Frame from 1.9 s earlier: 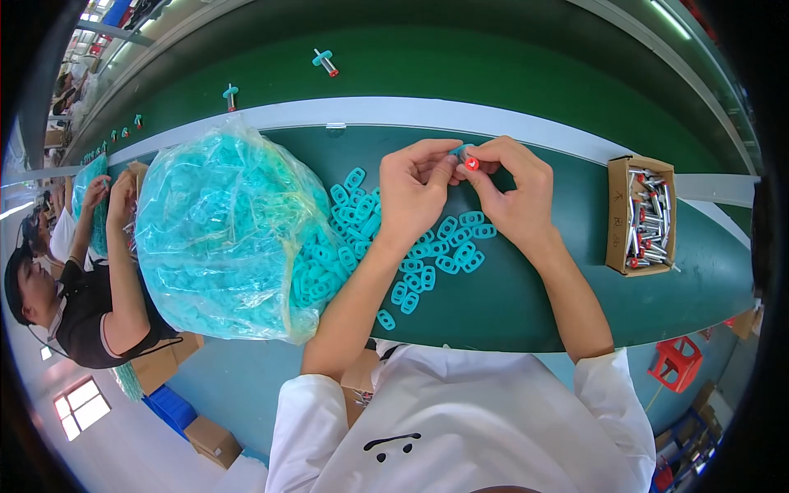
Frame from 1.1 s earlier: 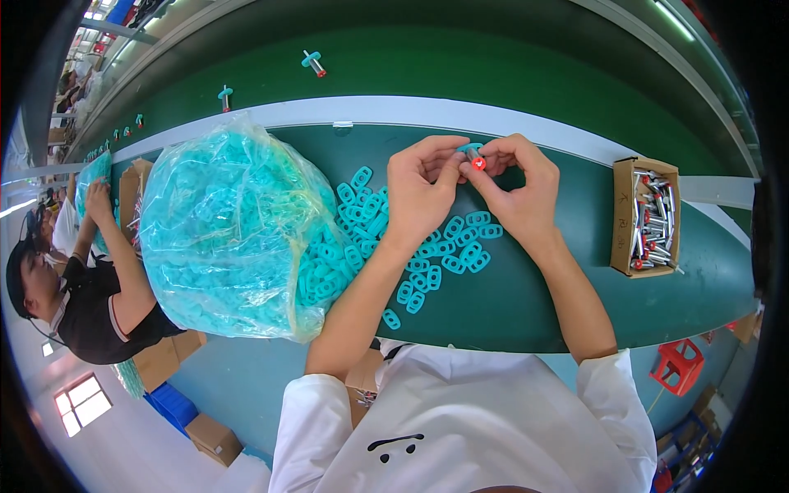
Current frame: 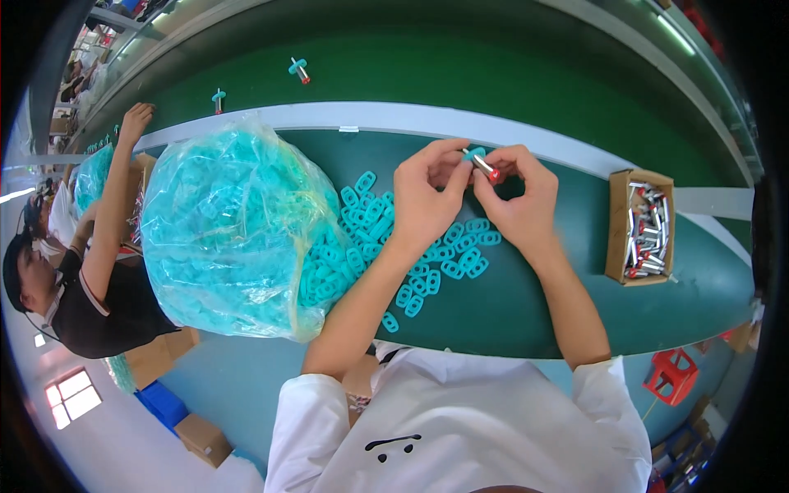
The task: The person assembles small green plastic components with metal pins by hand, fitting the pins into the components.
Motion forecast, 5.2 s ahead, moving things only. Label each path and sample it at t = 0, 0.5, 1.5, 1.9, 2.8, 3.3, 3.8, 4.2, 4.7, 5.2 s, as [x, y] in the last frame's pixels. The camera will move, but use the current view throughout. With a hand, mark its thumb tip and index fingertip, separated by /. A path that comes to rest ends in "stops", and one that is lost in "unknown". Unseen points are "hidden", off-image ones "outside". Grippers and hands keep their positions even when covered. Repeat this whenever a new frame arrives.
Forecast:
teal oval plastic component: [473, 154] [420, 51] stops
metal pin with red cap: [486, 168] [532, 86] [419, 64] stops
teal oval plastic component: hidden hidden hidden hidden hidden hidden hidden [464, 177] [449, 158] [448, 150]
metal pin with red cap: hidden hidden hidden [590, 173] [493, 144] [498, 138] [492, 141] [489, 143] [478, 150] [481, 155]
left hand: [464, 163]/[467, 146] [454, 156]/[456, 141] [410, 178]/[414, 156] [484, 213]/[488, 197] [457, 191]/[462, 169] [473, 189]/[473, 172] [463, 193]/[471, 175] [471, 189]/[468, 167] [456, 169]/[450, 148] [443, 161]/[441, 139]
right hand: [478, 169]/[487, 158] [515, 116]/[532, 96] [630, 204]/[632, 197] [593, 160]/[596, 152] [499, 147]/[504, 142] [508, 138]/[513, 136] [498, 146]/[504, 137] [498, 151]/[503, 141] [485, 159]/[497, 148] [484, 165]/[497, 153]

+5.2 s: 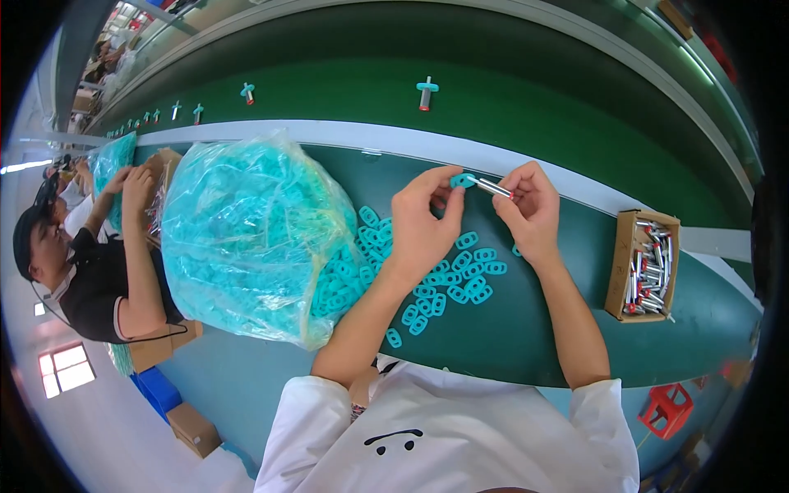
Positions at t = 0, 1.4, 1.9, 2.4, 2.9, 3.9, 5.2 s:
teal oval plastic component: [462, 180] [458, 174] [464, 175] [466, 178] [472, 185] [473, 183] [479, 183]
left hand: [457, 190]/[456, 169] [457, 184]/[459, 167] [456, 184]/[461, 168] [460, 188]/[464, 172] [466, 196]/[472, 181] [466, 194]/[471, 177] [477, 196]/[477, 179]
right hand: [495, 197]/[508, 187] [485, 190]/[495, 179] [485, 200]/[492, 188] [480, 203]/[487, 192] [483, 204]/[489, 194] [478, 199]/[488, 185] [487, 189]/[491, 181]

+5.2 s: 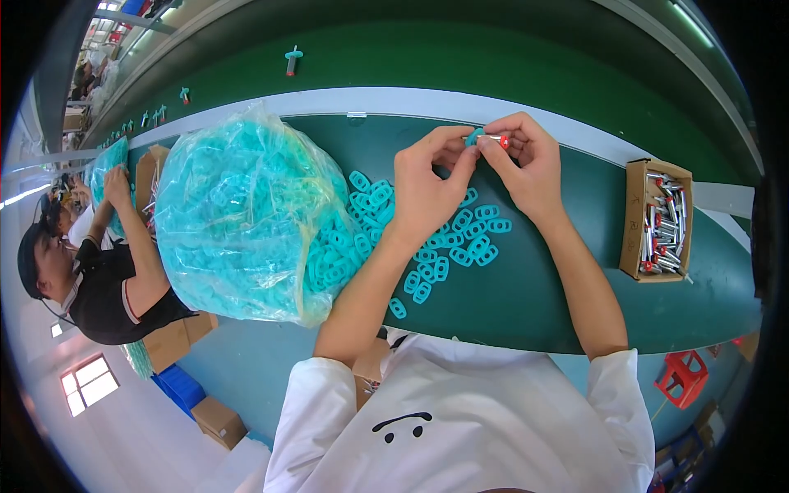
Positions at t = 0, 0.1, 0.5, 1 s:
metal pin with red cap: [494, 139] [494, 139] [486, 148] [479, 162]
right hand: [483, 142]/[486, 133] [481, 144]/[484, 136] [478, 154]/[483, 142] [474, 166]/[475, 153]

